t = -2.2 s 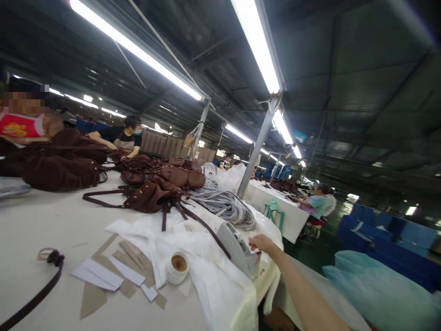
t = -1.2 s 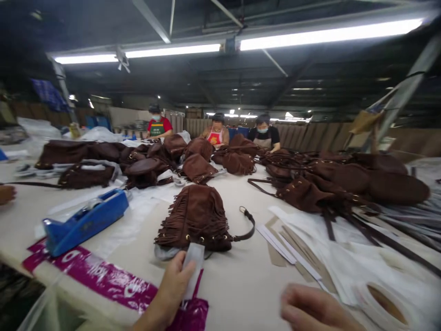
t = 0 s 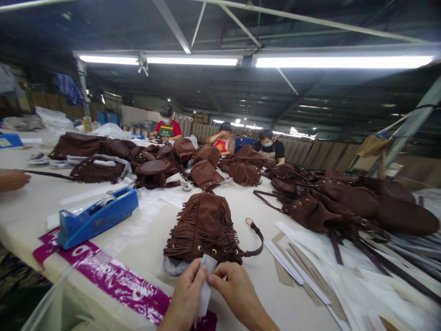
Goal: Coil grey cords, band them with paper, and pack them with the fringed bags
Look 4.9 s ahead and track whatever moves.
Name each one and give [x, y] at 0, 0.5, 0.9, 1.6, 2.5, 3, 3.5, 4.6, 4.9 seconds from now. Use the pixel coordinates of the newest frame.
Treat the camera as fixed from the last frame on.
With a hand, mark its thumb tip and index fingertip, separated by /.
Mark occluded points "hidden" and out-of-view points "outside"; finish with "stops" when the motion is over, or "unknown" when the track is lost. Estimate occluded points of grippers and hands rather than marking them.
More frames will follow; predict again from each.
brown fringed bag: [204, 228] [204, 228] [204, 228] [204, 228] [216, 213] [214, 209] [214, 209] [210, 209] [208, 211]
white tissue paper sheet: [205, 283] [203, 295] [205, 284] [205, 284] [205, 284] [205, 284] [197, 291] [240, 250] [224, 262]
long grey sleeved strap: [174, 267] [174, 267] [186, 268] [183, 270] [209, 240] [205, 234] [212, 235] [180, 227] [180, 227]
left hand: [210, 265]/[213, 265] [208, 272]/[216, 270] [179, 275]/[190, 272] [168, 280]/[178, 284] [201, 244]/[209, 245] [197, 242]/[202, 243] [204, 233]/[210, 234] [209, 234]/[202, 238] [207, 232]/[203, 238]
right hand: [209, 280]/[215, 286] [205, 277]/[206, 279] [231, 276]/[233, 282] [229, 281]/[227, 283] [230, 253]/[224, 240] [235, 243]/[226, 239] [211, 309]/[204, 293] [242, 264]/[238, 258] [230, 267]/[233, 267]

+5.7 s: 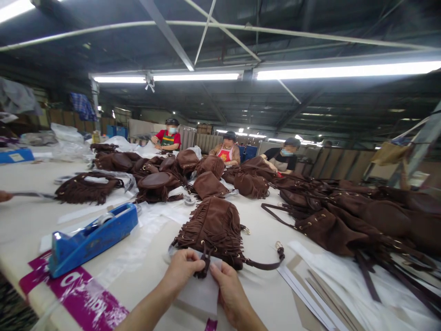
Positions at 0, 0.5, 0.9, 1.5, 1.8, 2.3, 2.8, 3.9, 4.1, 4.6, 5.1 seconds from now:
white tissue paper sheet: [201, 288] [203, 283] [199, 288] [205, 291] [206, 288] [208, 282] [205, 283] [201, 279] [202, 279] [206, 277] [205, 286]
left hand: [203, 264]/[199, 267] [202, 266]/[199, 260] [207, 271]/[200, 265] [214, 273]/[211, 273] [214, 268]/[204, 273] [217, 265]/[208, 270] [214, 261]/[205, 269] [209, 256]/[203, 265] [208, 257]/[204, 265] [211, 257]/[204, 266] [215, 265]/[208, 271]
right hand: [209, 263]/[204, 261] [218, 267]/[206, 267] [208, 267]/[211, 274] [207, 269]/[212, 273] [206, 271]/[216, 276] [209, 273]/[214, 279] [206, 287]/[209, 281] [218, 289]/[221, 292] [215, 279]/[215, 285] [214, 283]/[216, 291] [212, 284]/[216, 290]

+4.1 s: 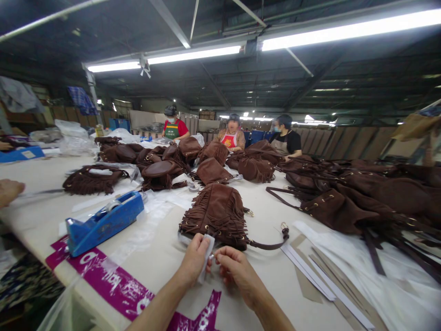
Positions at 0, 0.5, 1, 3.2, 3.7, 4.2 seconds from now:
left hand: [211, 237]/[207, 245] [213, 237]/[207, 246] [216, 245]/[211, 250] unknown

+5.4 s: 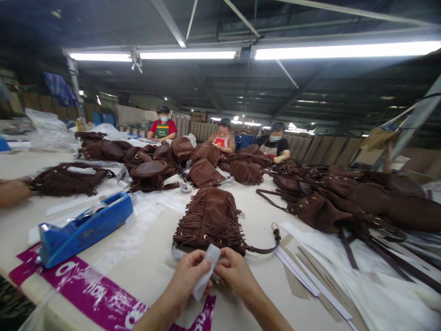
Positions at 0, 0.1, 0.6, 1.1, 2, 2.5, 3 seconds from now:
brown fringed bag: [211, 221] [211, 221] [211, 221] [211, 221] [211, 221] [211, 221] [210, 209]
white tissue paper sheet: [207, 271] [208, 271] [209, 269] [209, 268] [221, 279] [209, 280] [209, 280]
long grey sleeved strap: [178, 254] [178, 254] [178, 254] [178, 254] [199, 267] [187, 265] [214, 291]
left hand: [215, 258]/[212, 262] [217, 260]/[216, 257] [214, 266]/[197, 240] [211, 263]/[210, 260] [184, 275]/[192, 274] [175, 278]/[184, 265] [186, 298]/[193, 303]
right hand: [212, 267]/[214, 262] [211, 266]/[214, 262] [213, 260]/[206, 262] [213, 256]/[208, 261] [229, 276]/[229, 271] [234, 281]/[227, 279] [234, 226]/[226, 222]

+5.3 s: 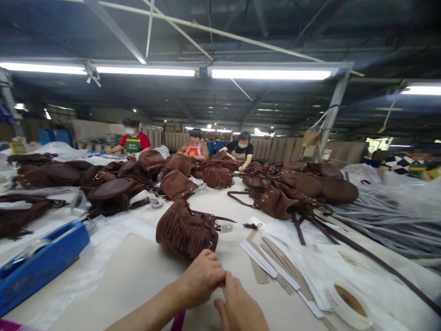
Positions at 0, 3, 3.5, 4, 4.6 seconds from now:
long grey sleeved strap: [219, 292] outside [216, 296] [195, 317] [159, 304]
left hand: [223, 280]/[219, 287] outside unknown

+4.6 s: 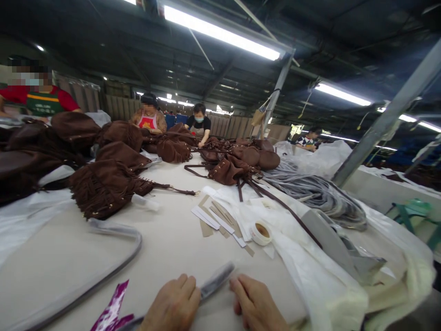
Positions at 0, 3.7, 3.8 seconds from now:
long grey sleeved strap: [90, 292] hidden outside

